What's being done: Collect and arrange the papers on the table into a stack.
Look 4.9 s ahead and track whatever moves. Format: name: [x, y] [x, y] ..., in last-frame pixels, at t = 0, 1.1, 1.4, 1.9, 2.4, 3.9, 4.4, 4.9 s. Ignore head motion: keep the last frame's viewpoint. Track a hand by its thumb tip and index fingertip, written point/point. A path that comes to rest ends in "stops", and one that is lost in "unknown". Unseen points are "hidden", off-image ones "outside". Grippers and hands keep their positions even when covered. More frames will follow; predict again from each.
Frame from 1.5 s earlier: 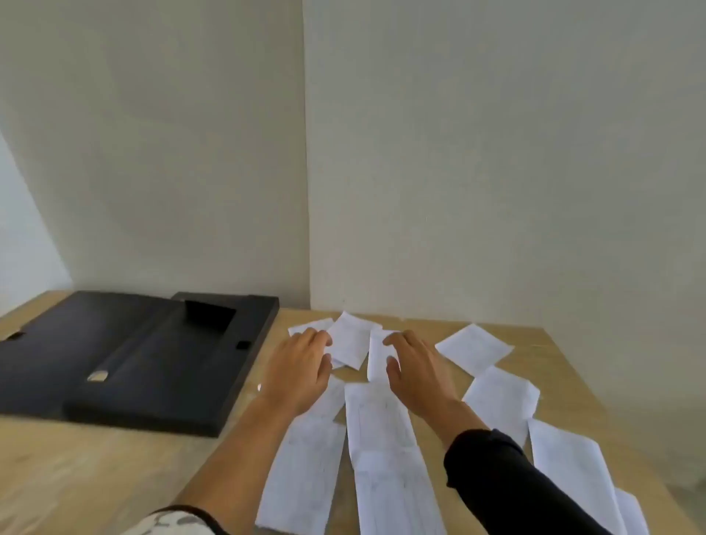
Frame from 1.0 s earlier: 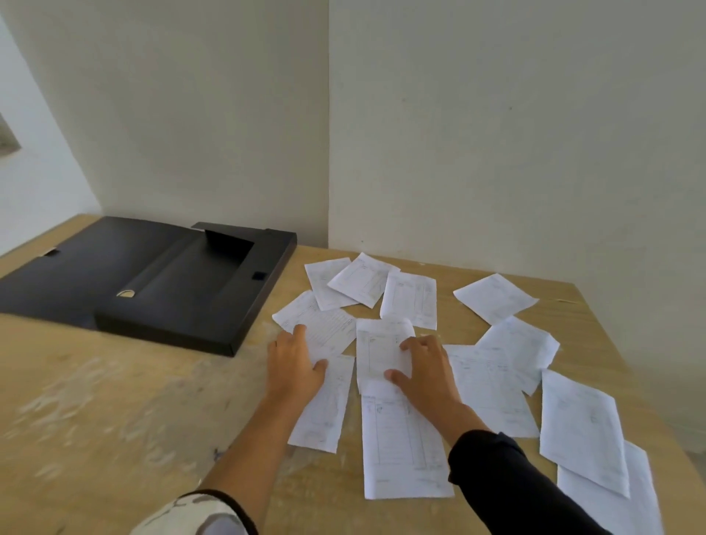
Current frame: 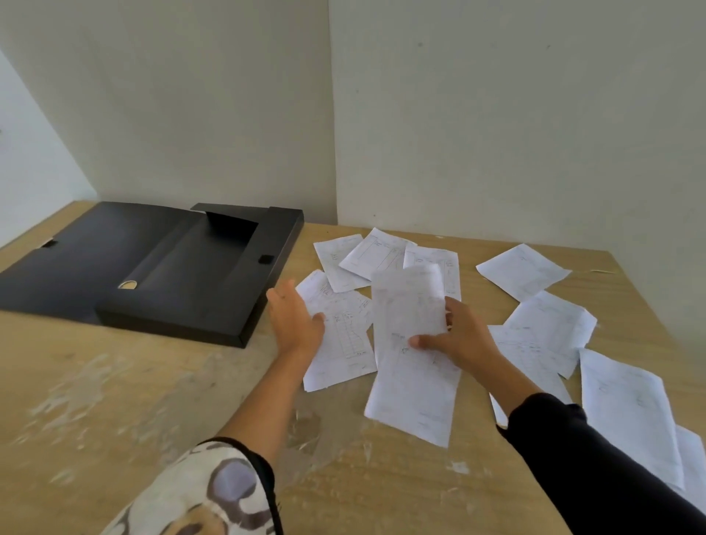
stack of white papers: hidden [335, 312] [346, 301] [353, 292] [359, 282] [468, 336] [493, 365] [462, 354]
white paper receipt: [338, 263] [333, 242] [347, 230] [352, 226] [354, 222] hidden hidden hidden
white paper receipt: [435, 267] [435, 267] [407, 267] [392, 265] [365, 263] hidden hidden hidden
white paper receipt: [629, 414] [629, 414] [629, 414] [629, 414] [629, 414] [545, 363] [488, 355] hidden
white paper receipt: [691, 463] [691, 463] [691, 463] [691, 463] [691, 463] [691, 463] [650, 438] [650, 410]
left hand: [323, 312]/[296, 286] [322, 289]/[302, 271] [331, 277]/[313, 261] [343, 273]/[325, 251] [346, 257]/[329, 245] [440, 340]/[440, 320] [479, 362]/[449, 332] [430, 348]/[424, 326]
right hand: [406, 341]/[426, 309] [369, 280]/[362, 274] [405, 272]/[403, 261] [405, 273]/[421, 248] [391, 263]/[390, 260] [547, 350]/[544, 320] [551, 365]/[582, 352] [561, 363]/[562, 352]

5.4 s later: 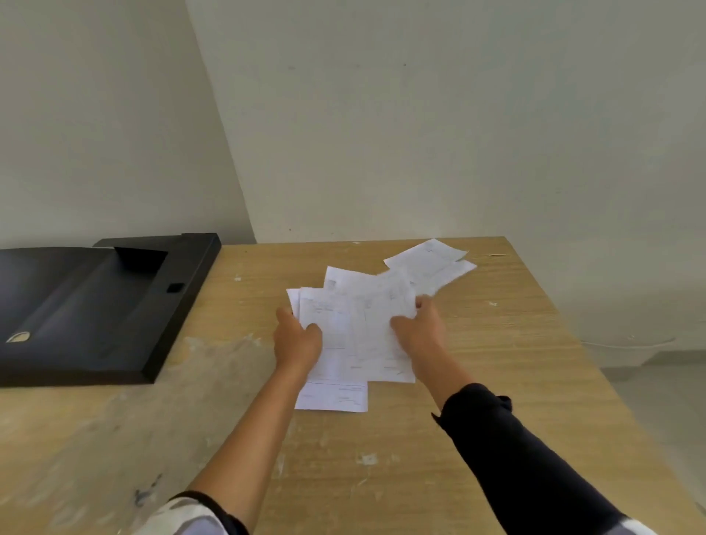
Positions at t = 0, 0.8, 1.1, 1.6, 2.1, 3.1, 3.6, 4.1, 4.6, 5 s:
stack of white papers: [347, 336] [325, 321] [330, 318] [332, 306] [328, 259] [325, 299] [323, 304] [329, 304] [326, 297] [247, 273]
white paper receipt: [425, 259] [415, 264] [390, 270] hidden hidden hidden hidden hidden hidden hidden
white paper receipt: [443, 276] [447, 276] [411, 281] hidden hidden hidden hidden hidden hidden hidden
left hand: [309, 327]/[302, 312] [301, 323]/[302, 306] [303, 320]/[304, 305] [319, 311]/[303, 296] [321, 284]/[300, 252] [307, 296]/[311, 282] [316, 297]/[318, 283] [309, 301]/[312, 290] [304, 296]/[309, 291] [226, 276]/[239, 268]
right hand: [400, 319]/[404, 302] [404, 285]/[411, 293] [404, 291]/[395, 306] [368, 306]/[385, 290] [369, 277]/[364, 252] [351, 298]/[353, 267] [365, 283]/[344, 248] [356, 298]/[346, 287] [348, 295]/[345, 285] [278, 271]/[272, 260]

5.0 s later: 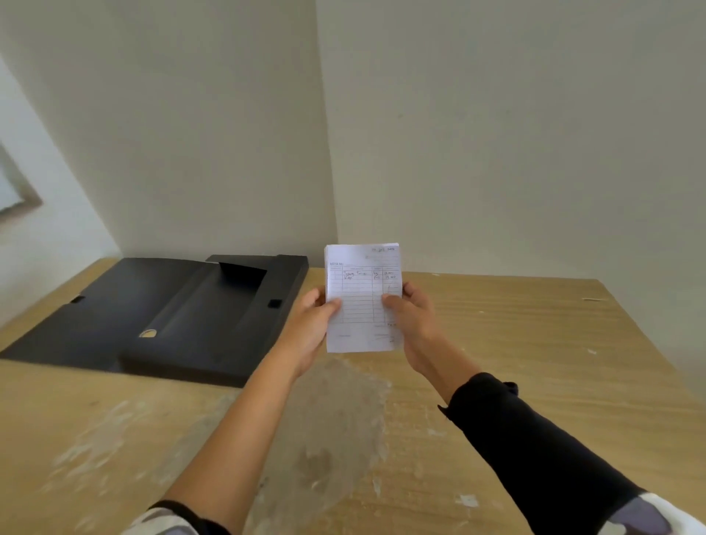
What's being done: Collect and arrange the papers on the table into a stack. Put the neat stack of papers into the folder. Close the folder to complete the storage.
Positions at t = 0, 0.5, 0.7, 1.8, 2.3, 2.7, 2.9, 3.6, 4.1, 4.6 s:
black box folder: [193, 318] [193, 318] [193, 318] [193, 318] [193, 318] [193, 318] [201, 318] [212, 316] [241, 309] [246, 316]
stack of white papers: [364, 298] [223, 289] [203, 294] [234, 301] [229, 307] [229, 307] [229, 307] [229, 307] hidden hidden
left hand: [339, 299]/[350, 292] [208, 292]/[213, 282] [193, 298]/[194, 290] [250, 302]/[240, 305] [156, 319]/[170, 315] [136, 349]/[103, 353] [139, 347]/[92, 351] [99, 344]/[103, 331] [126, 357]/[149, 330] [160, 352]/[176, 334]
right hand: [384, 298]/[380, 287] [250, 289]/[260, 283] [253, 294]/[263, 285] [261, 306]/[273, 293] [209, 333]/[217, 323] [194, 357]/[208, 342] [194, 357]/[208, 341] [213, 321]/[217, 308] [258, 284]/[269, 270] [253, 320]/[268, 302]

